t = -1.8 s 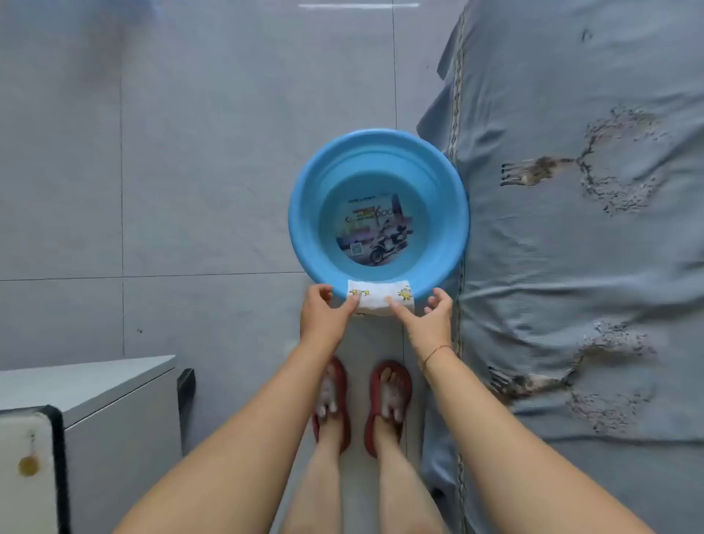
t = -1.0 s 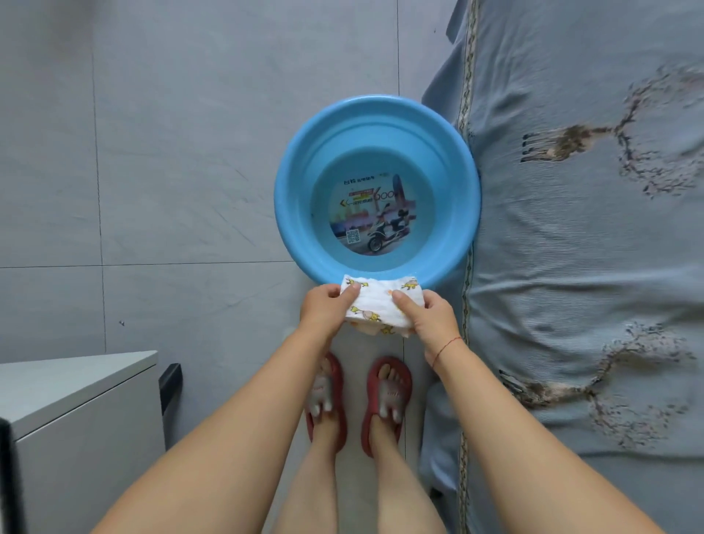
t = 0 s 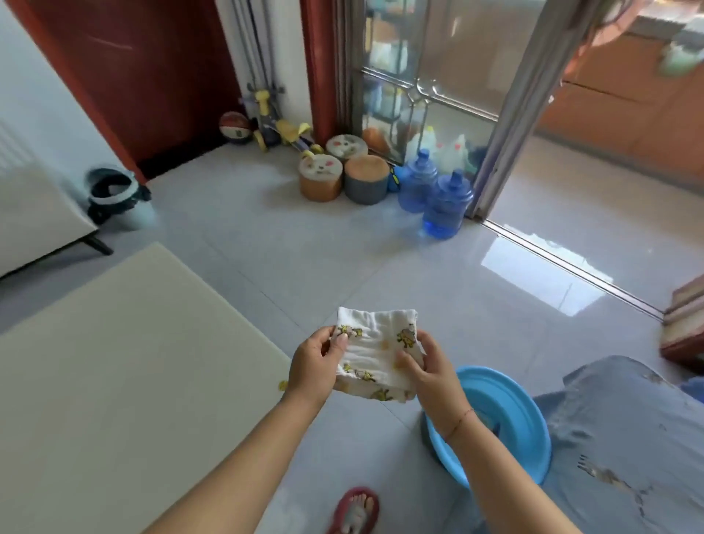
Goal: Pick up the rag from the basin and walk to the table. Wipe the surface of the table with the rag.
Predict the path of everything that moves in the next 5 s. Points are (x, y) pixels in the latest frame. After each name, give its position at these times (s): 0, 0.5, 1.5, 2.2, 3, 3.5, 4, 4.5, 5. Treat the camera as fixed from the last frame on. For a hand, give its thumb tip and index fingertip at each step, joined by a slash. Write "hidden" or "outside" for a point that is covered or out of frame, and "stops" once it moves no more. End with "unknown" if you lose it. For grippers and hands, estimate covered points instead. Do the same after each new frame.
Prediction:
white patterned rag: (376, 352) outside hidden outside outside outside outside outside outside
left hand: (343, 333)/(353, 337) outside unknown
right hand: (399, 353)/(396, 336) (5, 515)/outside unknown

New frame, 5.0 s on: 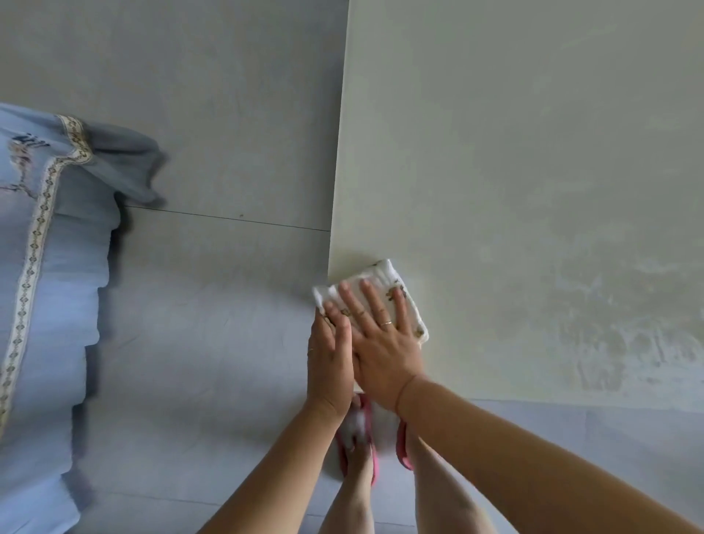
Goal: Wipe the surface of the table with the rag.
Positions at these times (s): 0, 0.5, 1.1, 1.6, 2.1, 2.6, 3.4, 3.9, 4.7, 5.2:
white patterned rag: (372, 313) (369, 261) (432, 150) (410, 122) (400, 94) (388, 100) (380, 85) (375, 66) (378, 22) outside
left hand: (344, 311)/(338, 292) (337, 298)/(315, 269) (381, 282)/(348, 247) (381, 281)/(347, 248) (398, 197)/(368, 167) (395, 205)/(366, 167) (393, 215)/(365, 182) (391, 210)/(366, 174) (387, 106)/(366, 79) (390, 103)/(368, 75)
right hand: (340, 336)/(333, 295) (344, 297)/(327, 259) (399, 165)/(396, 130) (378, 131)/(378, 97) (366, 107)/(364, 73) (358, 117)/(352, 83) (345, 92)/(354, 56) (345, 83)/(346, 47) (353, 40)/(344, 7) (376, 14)/outside

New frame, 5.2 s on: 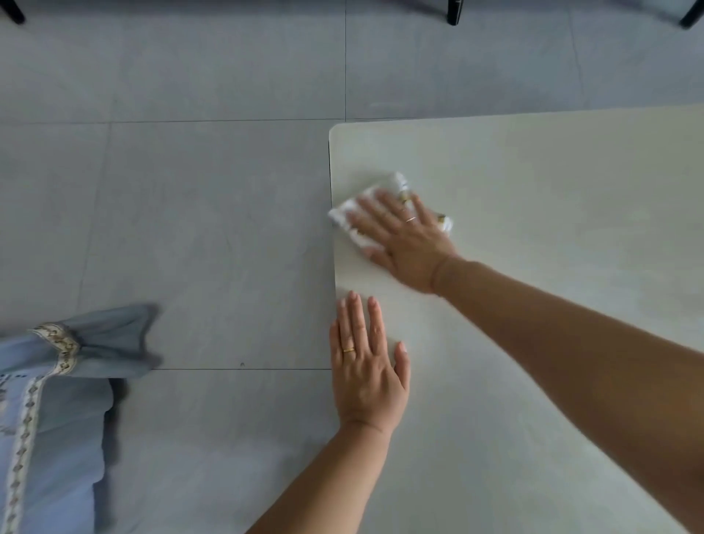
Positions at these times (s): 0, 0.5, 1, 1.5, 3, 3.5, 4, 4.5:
white patterned rag: (392, 217) (425, 158) (426, 133) (511, 148) (537, 334) (612, 382) (584, 443) (544, 532)
left hand: (395, 342)/(366, 304) (403, 301)/(377, 260) (403, 302)/(377, 261) (404, 302)/(378, 261) (461, 407)/(430, 357) (478, 468)/(451, 410) (485, 506)/(455, 444) (470, 505)/(456, 446)
right hand: (366, 242)/(353, 203) (395, 166)/(397, 133) (395, 131)/(403, 101) (473, 140)/(494, 112) (509, 355)/(502, 310) (576, 381)/(586, 338) (540, 445)/(556, 398) outside/(505, 499)

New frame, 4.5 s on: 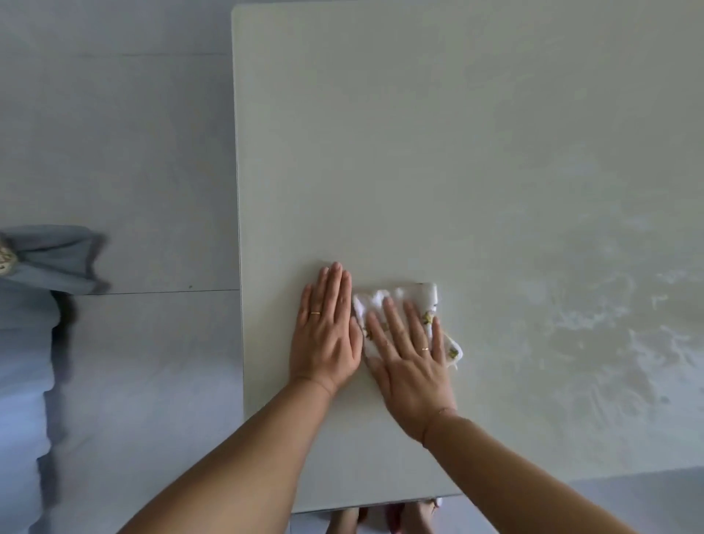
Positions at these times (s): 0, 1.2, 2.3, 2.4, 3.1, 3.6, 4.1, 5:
white patterned rag: (405, 328) (488, 401) (507, 447) (497, 456) (511, 455) (574, 409) (597, 334) (572, 290)
left hand: (349, 317)/(341, 275) (357, 388)/(346, 344) (357, 390)/(346, 344) (359, 390)/(346, 344) (431, 389)/(415, 340) (462, 386)/(446, 345) stops
right hand: (374, 351)/(376, 307) (453, 415)/(462, 368) (464, 445)/(478, 396) (459, 442)/(488, 402) (481, 473)/(469, 422) (543, 425)/(530, 379) (562, 343)/(556, 300) (538, 294)/(538, 253)

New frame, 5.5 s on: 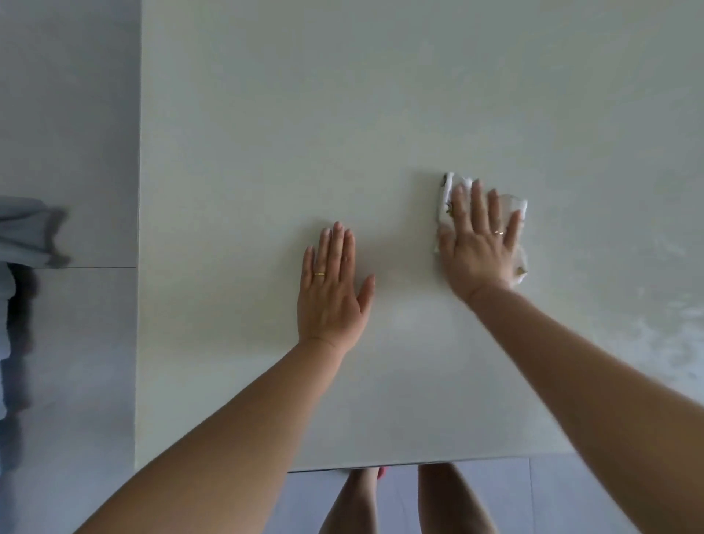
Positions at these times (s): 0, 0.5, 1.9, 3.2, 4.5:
white patterned rag: (482, 229) (434, 222) (406, 145) (388, 57) (363, 6)
left hand: (367, 272)/(343, 233) (362, 274)/(341, 234) (372, 161)/(346, 132) (382, 112)/(352, 84) (386, 114)/(352, 88)
right hand: (447, 224)/(464, 186) (399, 224)/(412, 181) (376, 158)/(368, 119) (363, 71)/(347, 37) (340, 17)/outside

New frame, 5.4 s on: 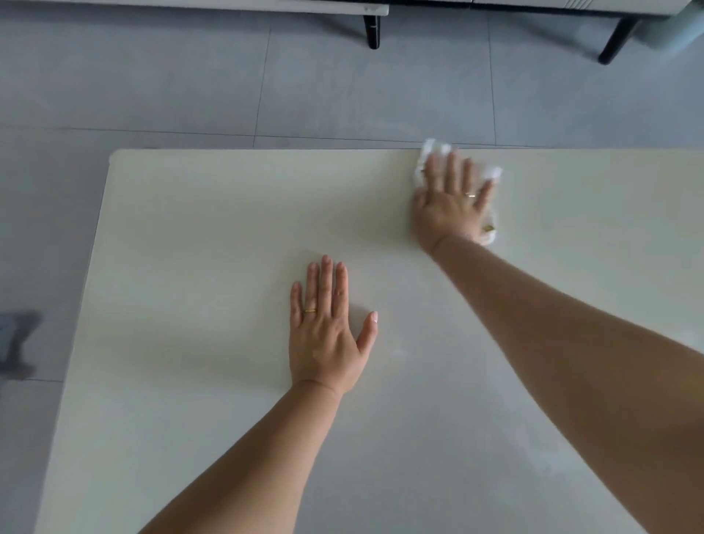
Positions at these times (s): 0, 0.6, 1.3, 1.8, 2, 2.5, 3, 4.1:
white patterned rag: (456, 193) (458, 205) (539, 246) (580, 297) (486, 348) (520, 386) (582, 415) outside
left hand: (368, 312)/(336, 267) (368, 311)/(333, 267) (424, 358)/(399, 312) (424, 358)/(399, 309) (423, 357)/(399, 310) (421, 362)/(400, 312) (420, 362)/(399, 316) outside/(433, 476)
right hand: (422, 187)/(431, 152) (430, 217)/(420, 181) (510, 247)/(514, 208) (545, 288)/(558, 252) (452, 364)/(445, 319) (491, 399)/(485, 355) (545, 417)/(546, 369) outside

